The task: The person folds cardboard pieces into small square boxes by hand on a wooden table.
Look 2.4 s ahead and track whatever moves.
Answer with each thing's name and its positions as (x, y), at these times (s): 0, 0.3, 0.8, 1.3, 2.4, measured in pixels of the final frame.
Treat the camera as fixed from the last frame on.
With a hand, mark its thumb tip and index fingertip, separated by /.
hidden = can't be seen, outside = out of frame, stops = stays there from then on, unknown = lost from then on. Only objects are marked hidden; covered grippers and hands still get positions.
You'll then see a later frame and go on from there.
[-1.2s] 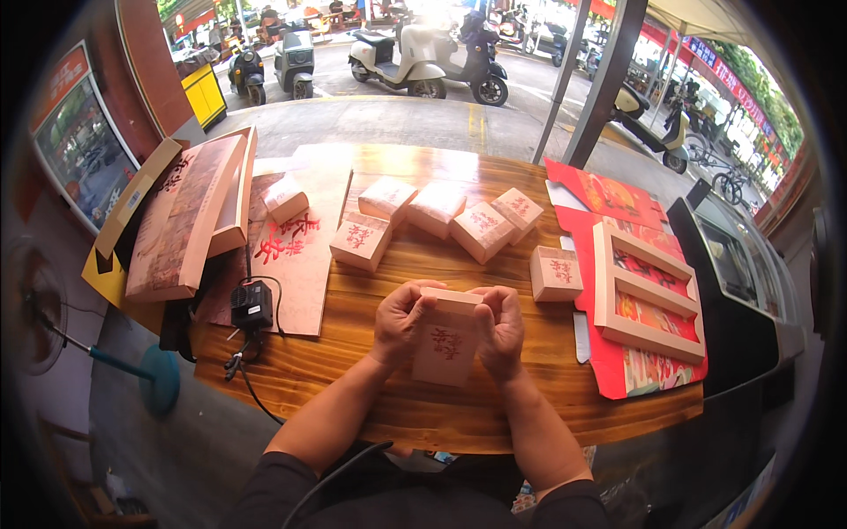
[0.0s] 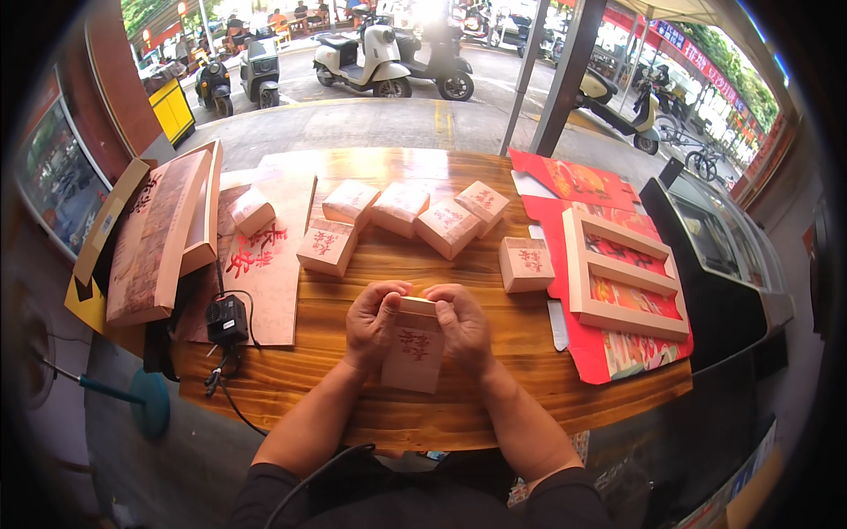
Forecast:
left hand: (395, 295)/(402, 292) (393, 292)/(400, 294) (378, 286)/(389, 291) (386, 290)/(395, 295) (398, 298)/(398, 281)
right hand: (438, 302)/(430, 298) (434, 306)/(428, 300) (422, 311)/(421, 291) (426, 305)/(423, 293) (435, 303)/(435, 296)

